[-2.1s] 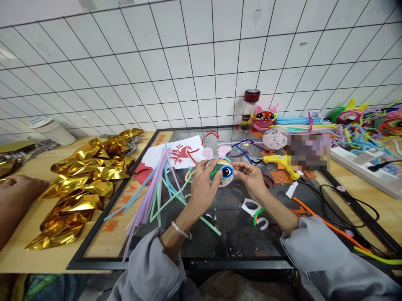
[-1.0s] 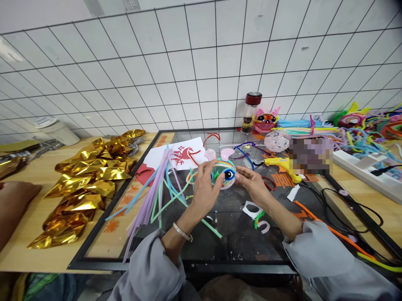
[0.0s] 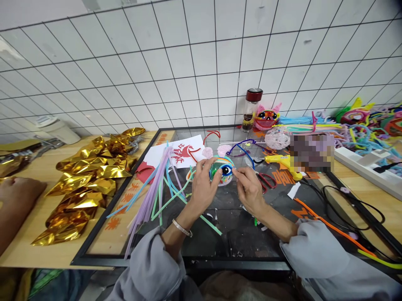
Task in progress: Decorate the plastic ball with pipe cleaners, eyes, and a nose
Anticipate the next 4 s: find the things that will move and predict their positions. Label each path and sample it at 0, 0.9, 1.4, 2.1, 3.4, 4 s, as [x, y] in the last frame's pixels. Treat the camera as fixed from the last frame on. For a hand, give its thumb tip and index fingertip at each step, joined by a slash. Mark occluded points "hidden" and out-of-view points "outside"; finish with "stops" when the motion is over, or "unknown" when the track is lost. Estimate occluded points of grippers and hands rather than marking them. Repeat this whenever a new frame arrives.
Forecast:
right hand: [240, 179]/[228, 170] [233, 170]/[231, 172] [235, 172]/[229, 173] [232, 173]/[230, 170] [236, 170]/[237, 167] [233, 169]/[234, 171]

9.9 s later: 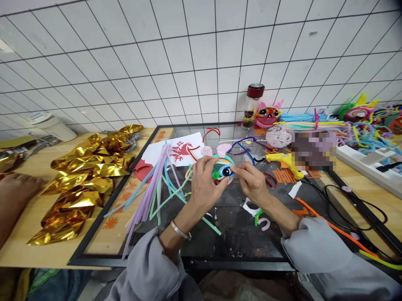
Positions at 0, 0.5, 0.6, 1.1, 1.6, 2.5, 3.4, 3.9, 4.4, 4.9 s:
left hand: [224, 176]/[219, 160] [225, 176]/[220, 161] [225, 176]/[221, 161] [226, 174]/[226, 166] stops
right hand: [240, 173]/[228, 169] [240, 173]/[228, 169] [239, 172]/[227, 169] [237, 172]/[225, 169] [235, 171]/[225, 167] [235, 169]/[231, 172] [234, 170]/[231, 174] [236, 170]/[233, 173] [232, 173]/[228, 169] [230, 172]/[228, 171]

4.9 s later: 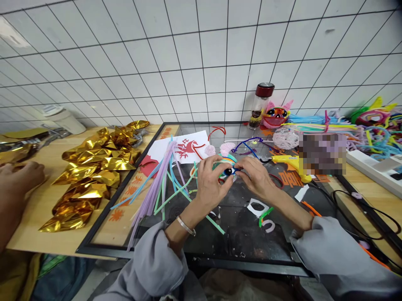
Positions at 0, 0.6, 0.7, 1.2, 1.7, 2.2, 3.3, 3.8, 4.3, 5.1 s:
left hand: [229, 175]/[231, 168] [230, 174]/[231, 168] [230, 174]/[231, 168] [229, 175]/[230, 166] [230, 174]/[231, 167] [229, 173]/[230, 168] [228, 173]/[230, 167] [227, 173]/[229, 167] [229, 173]/[229, 164] [230, 174]/[225, 156]
right hand: [236, 172]/[233, 170] [237, 170]/[234, 172] [237, 169]/[234, 172] [237, 169]/[234, 172] [237, 169]/[233, 171] [244, 169]/[241, 170] [256, 164]/[254, 165] [250, 169]/[246, 167] [240, 168]/[236, 170] [243, 170]/[238, 171]

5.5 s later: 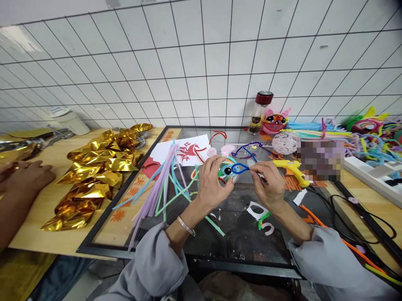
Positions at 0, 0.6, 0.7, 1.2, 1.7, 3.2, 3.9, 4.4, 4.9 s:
short blue pipe cleaner: [239, 168] [243, 184] [242, 186] [246, 194] [243, 190] [243, 189] [240, 197] [241, 195] [243, 193]
red-handled scissors: [261, 177] [263, 182] [263, 182] [264, 185] hidden [260, 203] [261, 179] [266, 174] [266, 174]
left hand: [227, 178]/[226, 159] [239, 190]/[244, 180] [242, 190]/[248, 184] [249, 188]/[250, 192] [246, 185]/[245, 184] [247, 183]/[241, 189] stops
right hand: [254, 170]/[248, 170] [256, 182]/[248, 183] [254, 186]/[245, 188] [268, 178]/[272, 178] unknown

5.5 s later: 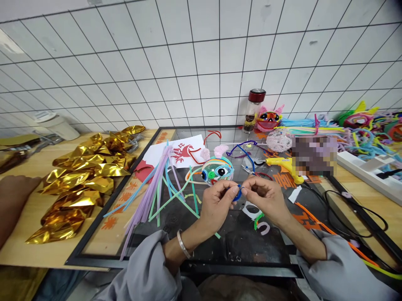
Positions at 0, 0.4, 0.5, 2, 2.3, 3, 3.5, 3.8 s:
short blue pipe cleaner: [239, 192] [239, 191] [239, 191] [236, 191] [236, 190] [239, 193] [249, 196] [250, 187]
yellow hot glue gun: [283, 164] [283, 164] [283, 164] [284, 163] [292, 153] [296, 150] [289, 153] [309, 149]
black pipe cleaner: hidden [261, 164] [261, 164] [261, 164] [267, 154] [268, 150] [270, 160] [285, 154]
left hand: [239, 187]/[239, 191] [240, 188]/[241, 191] [239, 188]/[241, 191] [235, 184]/[233, 196] [232, 183]/[235, 191] [238, 186]/[239, 195] [252, 186]/[253, 193] [254, 177]/[251, 184]
right hand: [239, 190]/[244, 195] [241, 188]/[242, 193] [241, 188]/[241, 193] [279, 168]/[290, 169] [287, 159]/[293, 161] [286, 157]/[296, 163] [281, 162]/[288, 161] [301, 154]/[300, 154]

